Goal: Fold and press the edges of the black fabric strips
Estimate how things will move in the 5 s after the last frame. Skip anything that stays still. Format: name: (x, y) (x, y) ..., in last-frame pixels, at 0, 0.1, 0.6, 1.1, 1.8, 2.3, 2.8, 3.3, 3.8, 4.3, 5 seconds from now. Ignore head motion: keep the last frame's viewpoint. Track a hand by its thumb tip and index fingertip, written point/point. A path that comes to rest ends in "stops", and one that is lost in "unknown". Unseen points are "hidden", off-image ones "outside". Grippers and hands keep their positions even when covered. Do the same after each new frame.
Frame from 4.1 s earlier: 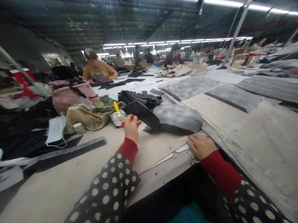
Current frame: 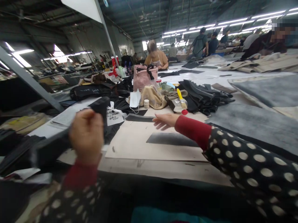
grey-coated black fabric strip with angled ends: (172, 139) (172, 139) (172, 139) (172, 139) (172, 139) (172, 139) (172, 139) (172, 139) (172, 139) (167, 135) (172, 136)
narrow black fabric strip: (65, 136) (124, 142) (186, 165) (184, 140) (180, 140) (178, 140) (178, 140) (177, 140) (178, 140) (167, 137) (172, 138)
left hand: (116, 126)/(115, 120) (144, 142)/(148, 137) (168, 159)/(172, 156) (155, 137)/(157, 130) (153, 136)/(154, 130) (153, 137)/(154, 131) (153, 137)/(155, 132) (153, 137)/(154, 137) (149, 138)/(155, 138) (204, 141)/(207, 145) (205, 144)/(214, 145)
right hand: (155, 116)/(152, 124) (160, 122)/(153, 137) (209, 165)/(202, 165) (215, 139)/(210, 132) (206, 139)/(205, 132) (206, 139)/(204, 132) (207, 140)/(204, 133) (207, 141)/(202, 134) (211, 144)/(206, 142) (211, 145)/(204, 141) (217, 140)/(213, 140)

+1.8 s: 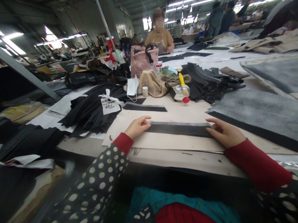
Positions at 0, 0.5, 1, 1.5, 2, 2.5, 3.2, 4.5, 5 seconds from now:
grey-coated black fabric strip with angled ends: (179, 125) (179, 125) (179, 125) (179, 125) (179, 125) (172, 124) (176, 124) stops
narrow black fabric strip: (179, 130) (177, 130) (177, 130) (176, 130) (177, 130) (165, 126) (171, 127) stops
left hand: (151, 125)/(152, 119) (150, 126)/(152, 120) (150, 127)/(153, 122) (151, 127)/(152, 126) (146, 127)/(153, 128) (204, 132)/(208, 136) (205, 134)/(215, 136) (205, 133)/(214, 132) (206, 135)/(215, 135)
right hand: (207, 129)/(206, 122) (207, 129)/(206, 121) (208, 130)/(206, 123) (208, 131)/(203, 124) (212, 134)/(206, 132) (212, 135)/(205, 131) (219, 130)/(215, 131) (218, 138)/(211, 136) (221, 142)/(213, 138)

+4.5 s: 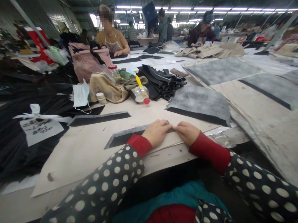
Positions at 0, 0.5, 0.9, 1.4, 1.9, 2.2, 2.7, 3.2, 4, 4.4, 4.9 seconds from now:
grey-coated black fabric strip with angled ends: (138, 131) (138, 130) (139, 130) (137, 130) (138, 130) (137, 130) (137, 130) (137, 130) (138, 128) (153, 125) (154, 127)
narrow black fabric strip: (136, 134) (137, 134) (136, 134) (136, 134) (137, 133) (134, 134) (134, 134) (132, 135) (135, 132) (153, 131) (154, 132)
left hand: (167, 130)/(173, 127) (167, 132)/(174, 129) (167, 132)/(174, 129) (164, 127)/(169, 125) (164, 127)/(168, 124) (164, 126)/(166, 123) (163, 127)/(162, 120) (159, 123)/(161, 121) (160, 123)/(164, 124) (152, 124)/(156, 122) (151, 125)/(156, 126)
right hand: (177, 131)/(173, 130) (180, 134)/(174, 132) (176, 127)/(169, 124) (175, 129)/(168, 127) (175, 128)/(168, 127) (178, 133)/(172, 129) (165, 123)/(167, 124) (169, 121)/(170, 120) (171, 122)/(166, 124) (163, 124)/(166, 124) (162, 126)/(159, 127)

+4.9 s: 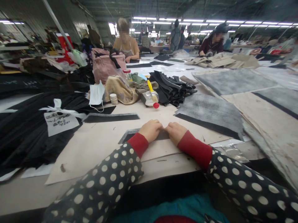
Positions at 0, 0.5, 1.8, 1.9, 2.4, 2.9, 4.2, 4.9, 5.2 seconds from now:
grey-coated black fabric strip with angled ends: (162, 131) (155, 131) (141, 132) (142, 132) (141, 132) (138, 133) (176, 156) (177, 156) (172, 159)
narrow black fabric strip: (162, 136) (155, 137) (142, 139) (141, 139) (141, 138) (138, 139) (172, 159) (172, 159) (168, 161)
left hand: (159, 129)/(164, 131) (148, 130)/(154, 129) (133, 132)/(137, 128) (130, 131)/(134, 127) (130, 133)/(134, 130) (128, 133)/(135, 134) (148, 134)/(152, 120) (142, 130)/(144, 127) (141, 129)/(144, 128)
right hand: (170, 132)/(167, 132) (164, 132)/(160, 129) (147, 135)/(150, 136) (147, 135)/(150, 136) (147, 135)/(144, 132) (144, 136)/(141, 136) (155, 131)/(154, 128) (149, 127)/(146, 126) (151, 128)/(147, 127)

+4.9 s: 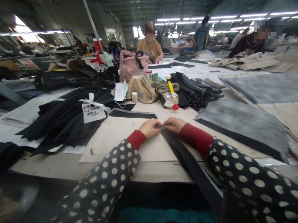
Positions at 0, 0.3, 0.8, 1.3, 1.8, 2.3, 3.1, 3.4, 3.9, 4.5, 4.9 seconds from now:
grey-coated black fabric strip with angled ends: (195, 163) (190, 165) (185, 166) (186, 166) (186, 165) (185, 168) (188, 167) (186, 169) (187, 166) stops
narrow black fabric strip: (190, 165) (184, 167) (180, 167) (180, 168) (180, 167) (179, 170) (182, 170) (179, 171) (181, 167) stops
left hand: (160, 130)/(162, 128) (158, 128)/(161, 128) (157, 129)/(161, 129) (158, 131)/(162, 131) (165, 131)/(164, 131) (165, 131)/(168, 131) (168, 132)/(169, 130) (168, 131)/(169, 131) (169, 127)/(169, 128) stops
right hand: (167, 128)/(163, 127) (168, 129)/(164, 128) (169, 131)/(165, 129) (166, 132)/(165, 133) (174, 130)/(170, 129) (176, 132)/(171, 131) (173, 135)/(173, 133) (171, 133)/(173, 133) (171, 128)/(173, 130) (175, 123)/(173, 127) (172, 129)/(172, 133)

